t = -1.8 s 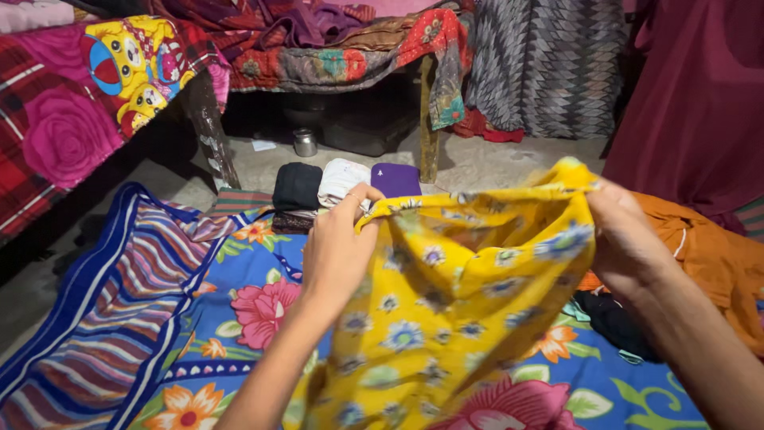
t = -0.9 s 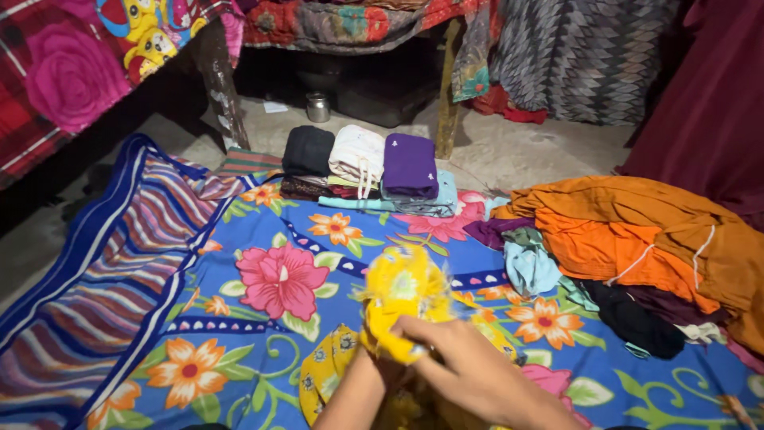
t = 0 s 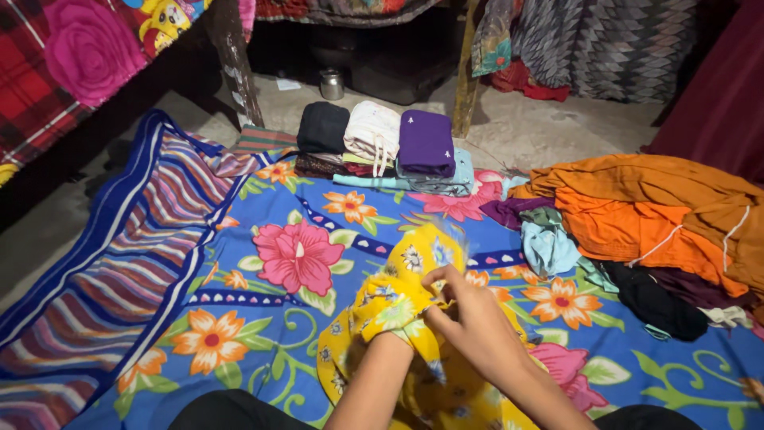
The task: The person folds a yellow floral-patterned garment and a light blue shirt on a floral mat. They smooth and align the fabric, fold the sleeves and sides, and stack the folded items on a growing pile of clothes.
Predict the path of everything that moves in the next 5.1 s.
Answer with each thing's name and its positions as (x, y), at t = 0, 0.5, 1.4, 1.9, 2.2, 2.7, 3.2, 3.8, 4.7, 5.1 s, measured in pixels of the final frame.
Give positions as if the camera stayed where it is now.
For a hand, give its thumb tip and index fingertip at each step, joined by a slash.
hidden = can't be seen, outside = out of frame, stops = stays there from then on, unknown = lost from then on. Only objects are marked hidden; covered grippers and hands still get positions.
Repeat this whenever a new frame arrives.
yellow floral garment: (412, 334) (416, 339) (459, 322) (455, 343) (451, 339) (435, 337) (421, 297) (422, 316) (426, 339) (385, 344)
left hand: (438, 249)/(447, 239) (424, 271)/(435, 265) (265, 217)/(267, 221) (360, 231)/(345, 215) (456, 258)/(441, 240) (422, 244)/(410, 236) (368, 182)/(355, 177) (344, 221)/(332, 219) (382, 292)/(382, 266) (455, 334)/(460, 312)
right hand: (431, 309)/(432, 277) (407, 355)/(394, 342) (548, 242)/(553, 269) (504, 251)/(486, 269) (476, 277)/(458, 271) (494, 303)/(478, 287) (568, 262)/(572, 209) (553, 263)/(544, 240) (503, 288)/(501, 263) (464, 289)/(458, 282)

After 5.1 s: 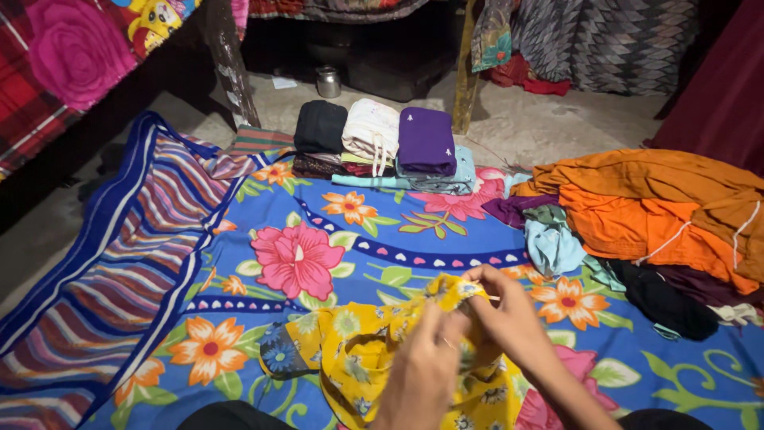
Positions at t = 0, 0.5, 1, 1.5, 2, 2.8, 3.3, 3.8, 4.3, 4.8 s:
yellow floral garment: (388, 352) (402, 343) (393, 341) (396, 345) (399, 346) (412, 355) (432, 348) (444, 353) (447, 357) (452, 355)
left hand: (461, 343)/(466, 320) (440, 304)/(438, 293) (441, 310)/(447, 301) (459, 311)/(468, 303) (441, 317)/(451, 309) (463, 320)/(472, 311) (373, 277)/(370, 273) (323, 275)/(309, 271) (433, 304)/(413, 266) (451, 293)/(435, 268)
right hand: (470, 294)/(464, 287) (419, 356)/(414, 338) (436, 342)/(429, 324) (451, 333)/(444, 304) (438, 351)/(434, 319) (490, 313)/(482, 298) (537, 290)/(533, 300) (537, 271)/(518, 258) (528, 263)/(491, 265) (533, 295)/(522, 291)

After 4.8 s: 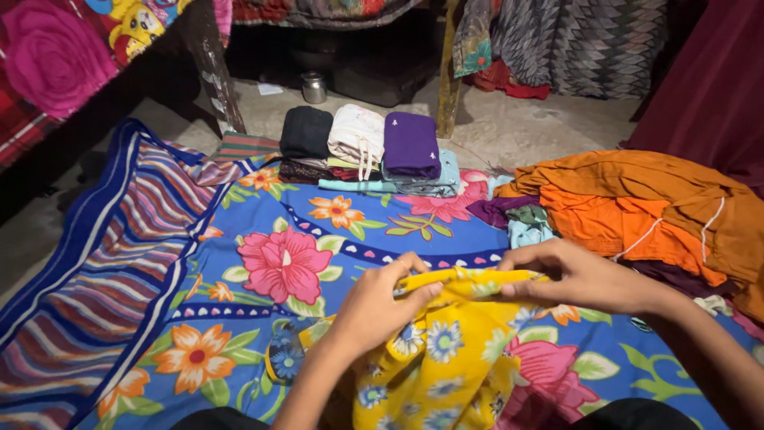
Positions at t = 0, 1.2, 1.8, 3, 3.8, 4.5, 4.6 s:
yellow floral garment: (436, 352) (461, 336) (455, 327) (409, 271) (442, 51) outside outside
left hand: (433, 293)/(419, 269) (379, 312)/(370, 278) (362, 275)/(361, 234) (253, 189)/(269, 171) outside outside outside
right hand: (511, 292)/(501, 288) (565, 219)/(547, 240) (576, 249)/(582, 242) (592, 174)/(581, 185) outside outside outside

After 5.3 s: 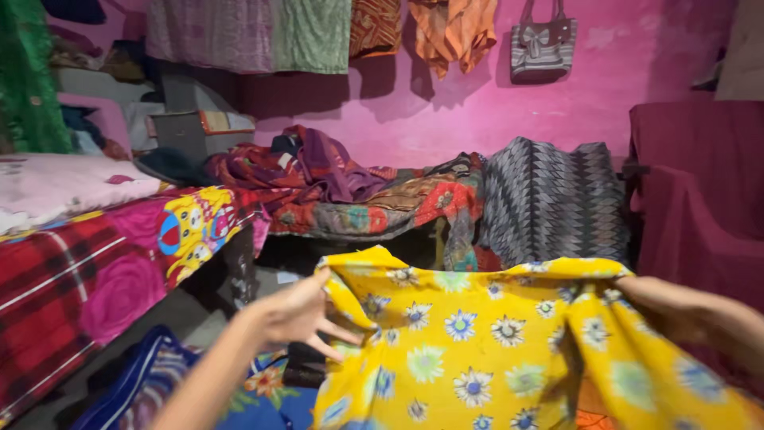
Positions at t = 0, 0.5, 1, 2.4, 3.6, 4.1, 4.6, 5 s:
yellow floral garment: (472, 358) (488, 250) (506, 311) outside outside (508, 420) (462, 387) (460, 407)
left hand: (329, 267)/(361, 297) (375, 124)/(398, 128) (333, 227)/(335, 238) outside outside (384, 299)/(360, 285) (324, 236)/(327, 227) (328, 286)/(313, 291)
right hand: (606, 288)/(590, 311) (630, 140)/(598, 149) (725, 258)/(694, 258) outside outside (620, 326)/(623, 337) (587, 265)/(575, 257) (601, 297)/(562, 263)

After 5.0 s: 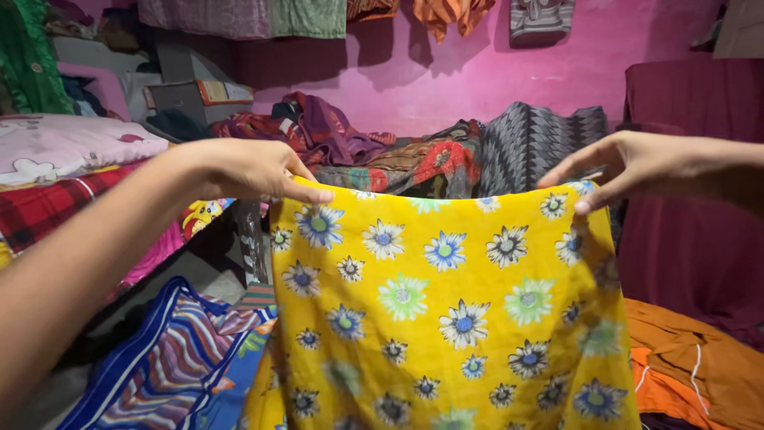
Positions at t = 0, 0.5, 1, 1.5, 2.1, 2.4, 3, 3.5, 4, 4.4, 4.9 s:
yellow floral garment: (448, 317) (462, 301) (481, 265) outside outside outside outside outside outside outside outside
left hand: (328, 200)/(315, 210) (368, 197)/(367, 191) (378, 189)/(382, 183) outside/(343, 428) outside outside (344, 415)/(343, 415) (339, 420)/(351, 417) (275, 404)/(260, 402) outside/(246, 422) (228, 429)/(244, 411)
right hand: (575, 211)/(544, 187) (564, 201)/(560, 187) (617, 196)/(605, 186) outside outside outside outside outside outside outside outside

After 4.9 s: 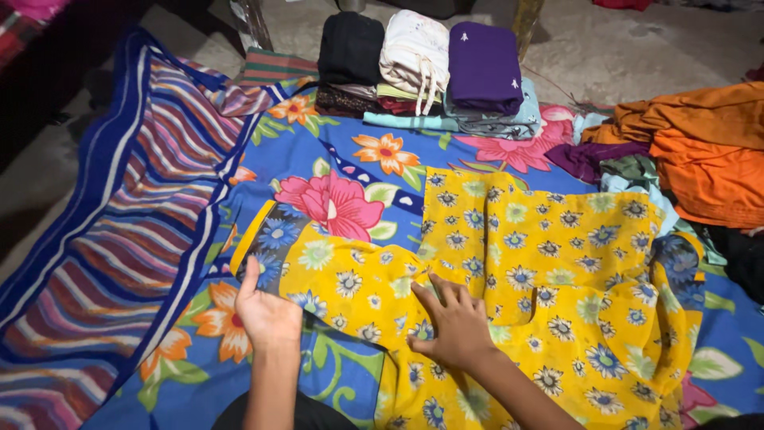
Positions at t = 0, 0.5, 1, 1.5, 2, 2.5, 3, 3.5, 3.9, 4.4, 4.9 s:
yellow floral garment: (525, 311) (534, 314) (543, 313) (545, 303) (519, 290) (518, 283) (548, 301) (536, 315) (517, 310) (536, 325) (532, 329)
left hand: (251, 259)/(268, 238) (353, 261)/(359, 244) (602, 392)/(581, 360) (472, 313)/(469, 282) (521, 330)/(510, 285) (650, 344)/(642, 317) (554, 292)/(571, 294) (480, 313)/(463, 298) (465, 315)/(467, 294) (466, 359)/(457, 350) outside/(407, 418)
right hand: (413, 343)/(418, 284) (428, 297)/(425, 266) (554, 317)/(548, 325) (580, 337)/(594, 302) (655, 295)/(691, 276) (745, 316)/(725, 299) (671, 316)/(668, 310) (579, 350)/(581, 336) (628, 356)/(643, 327) outside/(594, 396) outside/(619, 400)

